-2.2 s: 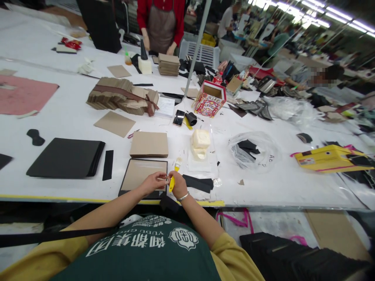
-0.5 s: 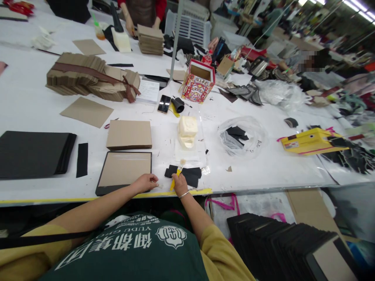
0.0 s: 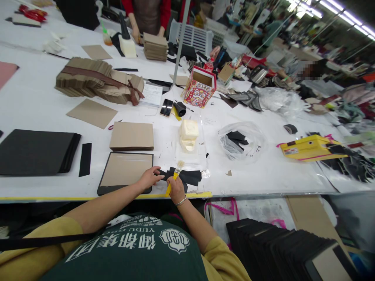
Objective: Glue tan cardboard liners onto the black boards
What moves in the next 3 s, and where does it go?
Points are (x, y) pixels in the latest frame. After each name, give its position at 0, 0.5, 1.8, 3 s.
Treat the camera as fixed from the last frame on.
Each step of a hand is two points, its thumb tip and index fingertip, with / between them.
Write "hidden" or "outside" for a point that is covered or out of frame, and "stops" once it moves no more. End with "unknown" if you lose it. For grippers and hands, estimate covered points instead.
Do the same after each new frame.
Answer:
yellow-handled glue brush: (175, 177) (175, 174) (123, 152) (152, 155)
black fabric strip: (173, 176) (169, 176) (120, 177) (123, 152)
left hand: (164, 176)/(162, 172) (162, 172)/(163, 173) (115, 171)/(117, 172) (111, 154)/(110, 152)
right hand: (170, 182)/(167, 182) (166, 178)/(167, 173) (120, 150)/(120, 152) (146, 156)/(148, 155)

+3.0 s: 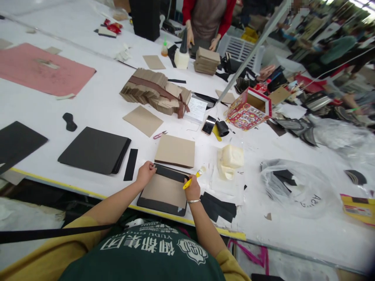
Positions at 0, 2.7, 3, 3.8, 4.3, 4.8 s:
yellow-handled glue brush: (193, 180) (199, 197) (195, 203) (247, 194) (238, 183) (217, 169)
black rounded board: (93, 151) (100, 161) (161, 193) (164, 193) stops
left hand: (155, 169)/(154, 166) (85, 178)/(85, 178) (141, 200)/(140, 194) (146, 195)/(141, 190) (146, 183)/(142, 175) (181, 176)/(183, 165)
right hand: (186, 179)/(188, 177) (190, 195)/(195, 186) (186, 202)/(190, 197) (245, 191)/(241, 187) (234, 182)/(232, 180) (217, 167)/(213, 167)

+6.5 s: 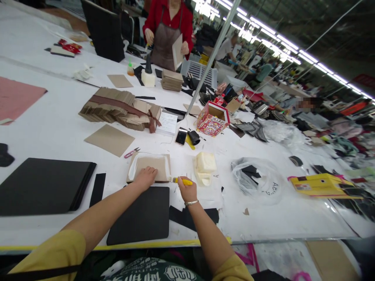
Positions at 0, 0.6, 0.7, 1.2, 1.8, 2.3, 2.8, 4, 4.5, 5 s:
yellow-handled glue brush: (181, 181) (195, 192) (192, 191) (185, 190) (174, 179) (187, 189) (182, 212) (172, 200) (172, 197) (169, 197)
tan cardboard liner: (150, 165) (150, 165) (150, 165) (152, 166) (140, 149) (150, 173) (148, 216) (141, 208) stops
left hand: (154, 179)/(156, 172) (150, 182)/(155, 175) (150, 182)/(154, 175) (152, 180)/(152, 176) (127, 157)/(124, 155) (105, 179)/(105, 171) (120, 219)/(120, 220) (118, 213)/(114, 220) (117, 212)/(114, 218) (116, 213)/(111, 218)
right hand: (180, 178)/(178, 180) (191, 186)/(190, 180) (188, 188)/(186, 184) (179, 189)/(179, 188) (167, 179)/(169, 177) (175, 188)/(181, 183) (175, 215)/(177, 211) (168, 202)/(169, 199) stops

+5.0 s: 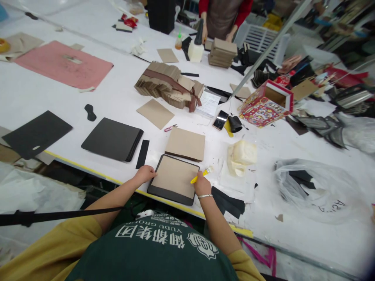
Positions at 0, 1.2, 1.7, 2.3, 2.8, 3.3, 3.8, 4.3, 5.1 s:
yellow-handled glue brush: (200, 176) (211, 176) (208, 192) (215, 188) (221, 186) (218, 188) (198, 179) (203, 170) (203, 170)
black fabric strip: hidden hidden (227, 203) (202, 188) (199, 194) (192, 183) (179, 173) (179, 164) (179, 165)
left hand: (156, 174)/(152, 177) (168, 185)/(175, 180) (169, 185)/(175, 180) (199, 191)/(196, 182) (197, 186)/(194, 187) (177, 172)/(176, 175) (168, 169)/(168, 170) (164, 161)/(161, 166) (165, 161)/(162, 166)
right hand: (198, 180)/(198, 176) (209, 172)/(206, 174) (205, 197)/(203, 193) (210, 194)/(207, 190) (215, 191)/(214, 184) (210, 189)/(212, 186) (189, 183)/(192, 178) (195, 170)/(198, 168) (198, 171)/(199, 169)

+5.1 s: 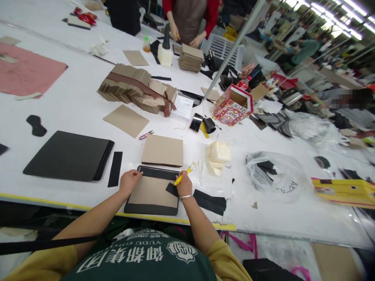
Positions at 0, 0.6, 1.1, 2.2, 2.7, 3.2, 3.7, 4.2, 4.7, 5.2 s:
yellow-handled glue brush: (184, 175) (186, 174) (188, 191) (172, 189) (188, 193) (167, 191) (143, 189) (171, 176) (179, 206) (182, 161)
black fabric strip: (173, 190) (174, 189) (179, 191) (207, 192) stops
black rounded board: (68, 155) (68, 155) (68, 155) (76, 159) (152, 195) (155, 192) stops
left hand: (142, 172)/(139, 178) (142, 173)/(138, 171) (145, 186)/(148, 174) (34, 174)/(33, 164) (131, 200)/(127, 203) (140, 210)/(145, 204) (150, 226)/(160, 212) (151, 224)/(160, 213) (152, 223)/(160, 212) (168, 186)/(171, 178)
right hand: (178, 177)/(180, 175) (181, 176)/(182, 172) (179, 196)/(181, 190) (163, 190)/(168, 181) (181, 194)/(183, 190) unknown

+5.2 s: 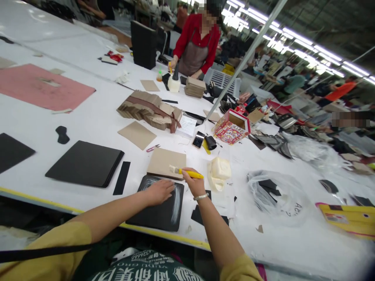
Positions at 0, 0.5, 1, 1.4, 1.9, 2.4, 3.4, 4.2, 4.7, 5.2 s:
yellow-handled glue brush: (186, 173) (166, 147) (196, 154) (187, 192) (208, 187) (182, 159) (181, 165) (194, 167) (181, 156) hidden
tan cardboard liner: (167, 162) (167, 162) (167, 162) (167, 162) (167, 162) (167, 162) (167, 162) (169, 158) (166, 179) (164, 201)
left hand: (170, 197)/(174, 190) (172, 186)/(175, 176) (172, 186)/(175, 176) (171, 182)/(174, 174) (172, 178)/(173, 171) (158, 166)/(157, 160) (150, 167)/(149, 166) (153, 163)/(153, 163) (164, 178)/(162, 169) (141, 197)/(141, 198)
right hand: (183, 173)/(181, 172) (163, 147)/(163, 148) (193, 153)/(192, 154) (185, 191)/(183, 186) (207, 186)/(205, 182) (177, 159)/(176, 154) (178, 163)/(175, 163) (190, 165)/(189, 165) (172, 164)/(173, 158) unknown

